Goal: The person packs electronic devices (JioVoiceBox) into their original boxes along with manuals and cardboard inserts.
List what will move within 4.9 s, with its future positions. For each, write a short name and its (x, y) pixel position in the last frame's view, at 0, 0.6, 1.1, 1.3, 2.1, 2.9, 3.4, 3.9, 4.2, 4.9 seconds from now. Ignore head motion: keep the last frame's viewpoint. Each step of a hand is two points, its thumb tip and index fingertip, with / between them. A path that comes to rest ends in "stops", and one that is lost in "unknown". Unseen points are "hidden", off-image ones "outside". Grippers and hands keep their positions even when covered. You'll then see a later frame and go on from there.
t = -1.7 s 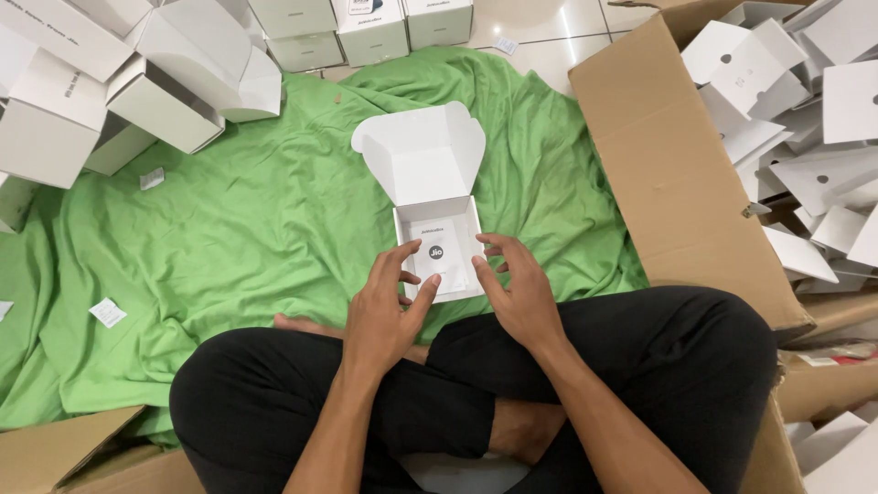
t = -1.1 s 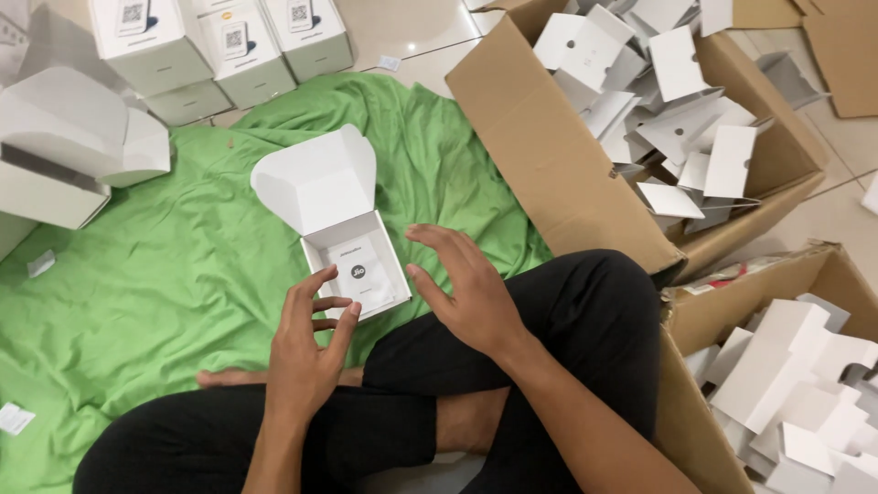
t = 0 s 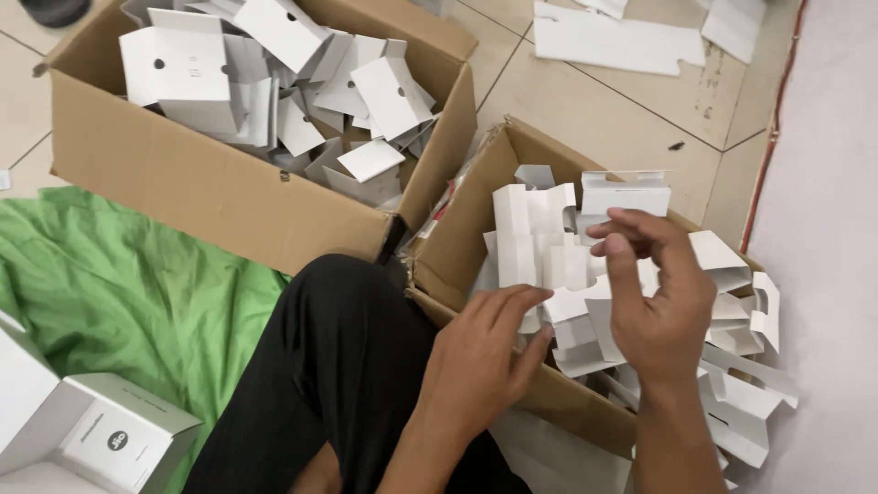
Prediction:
folded white cardboard insert with slot: (582, 324) (620, 294) (465, 274) (379, 322) outside (54, 482) (39, 493) (61, 485) stops
left hand: (548, 334)/(543, 290) (612, 294)/(616, 285) (413, 345)/(420, 333) (337, 406)/(345, 390) outside outside outside outside (105, 417)/(67, 387) (290, 216)/(261, 192)
right hand: (609, 241)/(613, 219) (806, 209)/(795, 199) (576, 323)/(566, 252) (431, 412)/(418, 321) outside (109, 468)/(76, 460) (88, 475)/(65, 462) (15, 479)/outside (88, 395)/(49, 354) (341, 145)/(382, 102)

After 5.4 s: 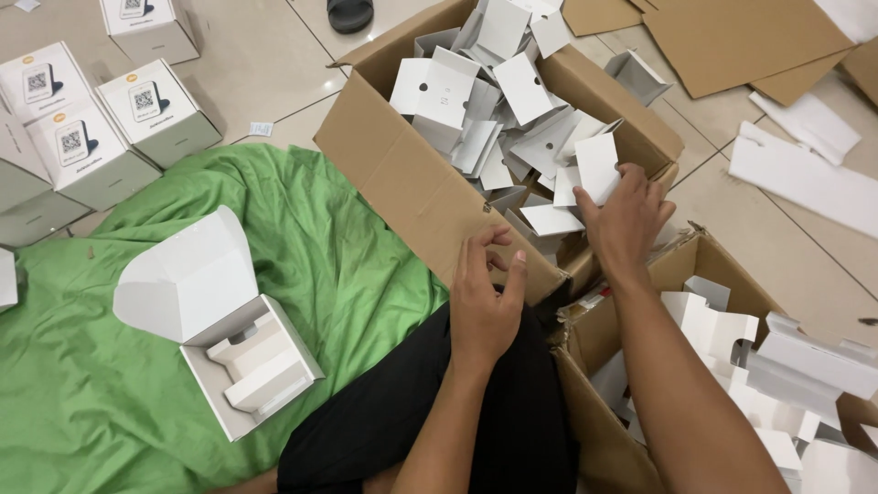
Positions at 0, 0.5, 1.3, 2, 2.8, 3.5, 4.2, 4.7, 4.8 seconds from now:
white cardboard insert with holes and printed symbols: (595, 167) (497, 182) (156, 372) (177, 380) (205, 370) (213, 370) (215, 357) stops
left hand: (520, 257)/(505, 229) (440, 260)/(429, 233) (143, 435)/(110, 365) (142, 416)/(127, 358) (193, 414)/(153, 356) (214, 412)/(160, 352) (215, 396)/(194, 359) (207, 390)/(186, 348) (208, 390)/(187, 348)
right hand: (571, 196)/(621, 170) (487, 233)/(526, 183) (253, 379)/(199, 370) (242, 378)/(226, 297) (262, 375)/(239, 303) (266, 373)/(224, 322) (261, 360)/(241, 323) (259, 355)/(248, 323) (259, 356)/(248, 323)

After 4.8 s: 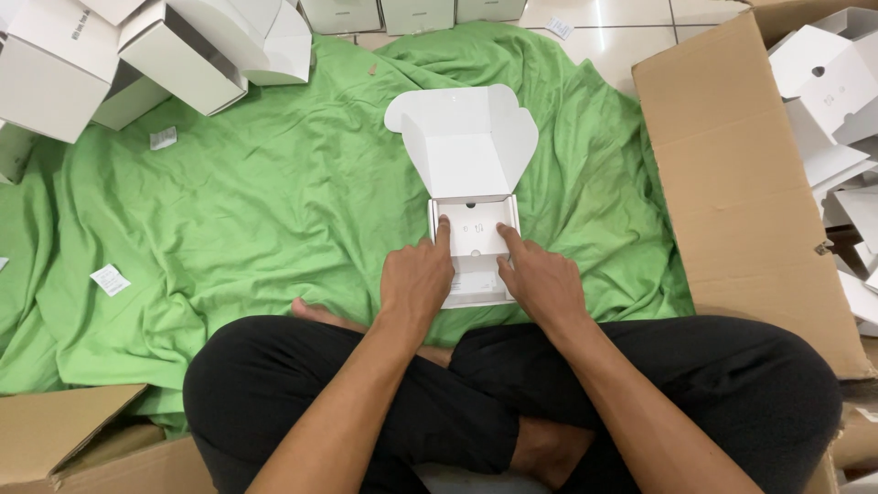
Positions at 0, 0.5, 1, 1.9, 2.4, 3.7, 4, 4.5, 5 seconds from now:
white JioVoiceBox box: (472, 233) (472, 233) (472, 233) (472, 231) (476, 251) (468, 262) (476, 246) (484, 245) (484, 245)
left hand: (436, 260)/(438, 214) (454, 263)/(440, 211) (406, 171)/(410, 177) (409, 184)/(430, 197) (423, 204)/(441, 203) (428, 314)/(400, 267) (437, 286)/(386, 229) (447, 263)/(452, 282) (449, 264)/(442, 264)
right hand: (500, 260)/(505, 224) (500, 259)/(508, 225) (543, 183)/(539, 174) (539, 195)/(521, 191) (535, 217)/(518, 198) (517, 304)/(537, 247) (522, 276)/(544, 234) (528, 254)/(514, 263) (528, 253)/(525, 257)

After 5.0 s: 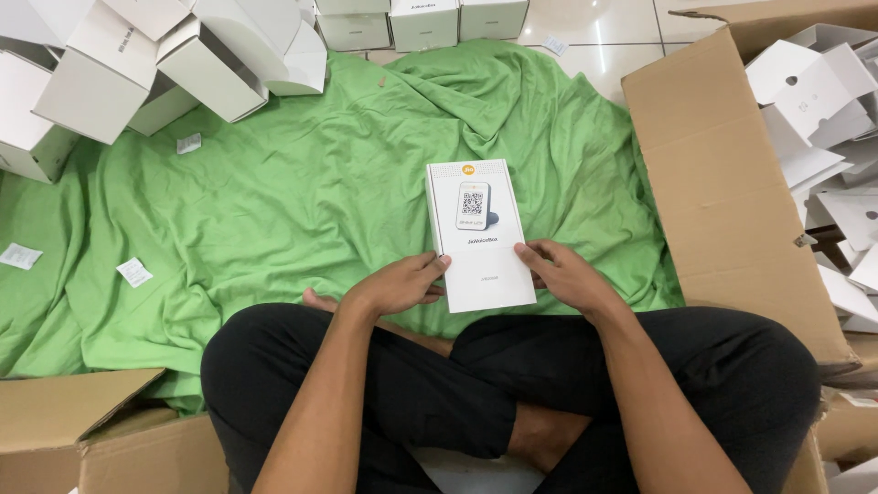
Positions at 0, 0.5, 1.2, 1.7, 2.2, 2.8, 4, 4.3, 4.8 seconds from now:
white JioVoiceBox box: (479, 235) (471, 239) (484, 212) (474, 228) (477, 235) (477, 229) (480, 177) (486, 161) (474, 45)
left hand: (447, 256)/(442, 259) (454, 285)/(427, 243) (456, 259)/(431, 200) (436, 291)/(426, 232) (465, 265)/(421, 269) (460, 274)/(418, 211) (451, 218)/(430, 188) (455, 208)/(438, 181) (448, 260)/(442, 223)
right hand: (520, 247)/(518, 253) (511, 262)/(510, 258) (521, 237)/(531, 218) (503, 285)/(501, 251) (509, 262)/(527, 264) (502, 267)/(522, 204) (529, 223)/(526, 204) (542, 210)/(535, 195) (536, 80)/(527, 86)

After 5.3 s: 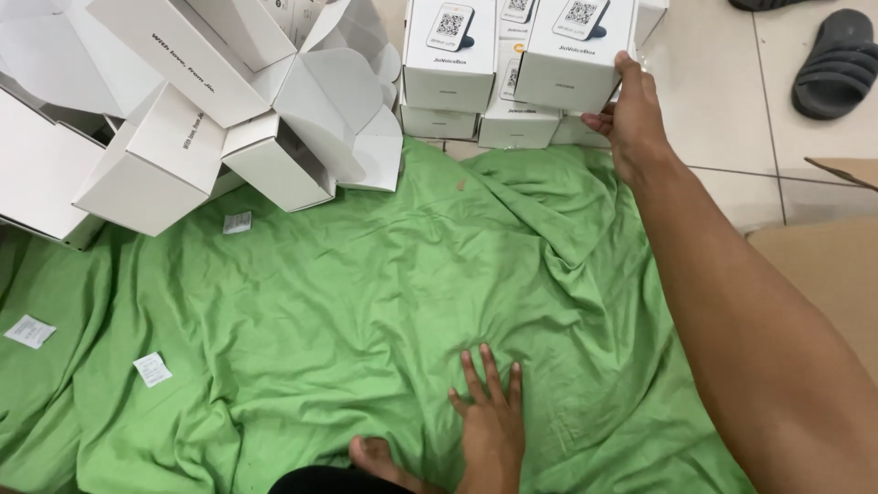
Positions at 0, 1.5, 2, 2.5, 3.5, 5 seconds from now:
white JioVoiceBox box: (576, 52) outside outside outside outside hidden
white JioVoiceBox box: (154, 165) (154, 165) (154, 165) (136, 142) (419, 347) (545, 375)
left hand: (507, 405)/(513, 362) (501, 419)/(506, 364) (243, 259)/(138, 173) (102, 154)/(81, 154) outside (520, 486)/(502, 451)
right hand: (624, 55)/(614, 65) (511, 440)/(510, 401) (516, 451)/(514, 413) (511, 446)/(512, 414) (619, 474)/(598, 439) (611, 480)/(617, 437)

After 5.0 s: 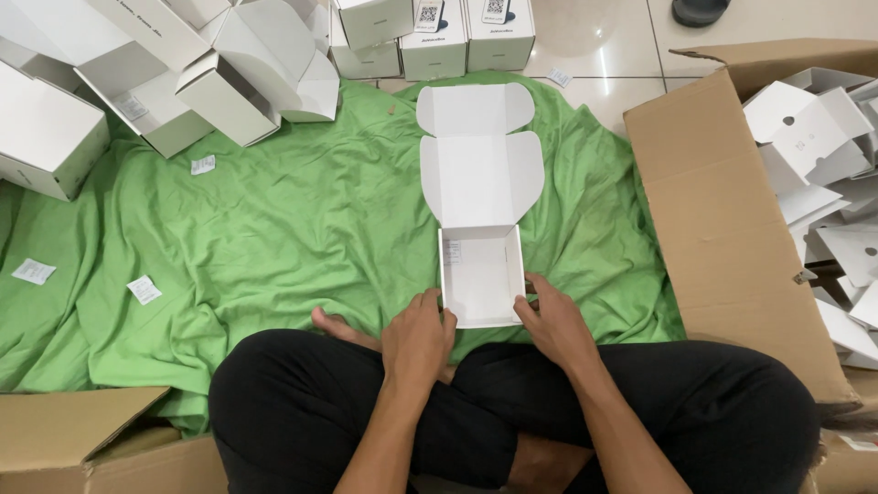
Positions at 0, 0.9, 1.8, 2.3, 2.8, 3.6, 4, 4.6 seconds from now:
left hand: (447, 310)/(435, 294) (430, 307)/(401, 273) outside outside outside outside outside outside
right hand: (516, 297)/(524, 275) (486, 295)/(493, 253) outside outside outside outside outside outside

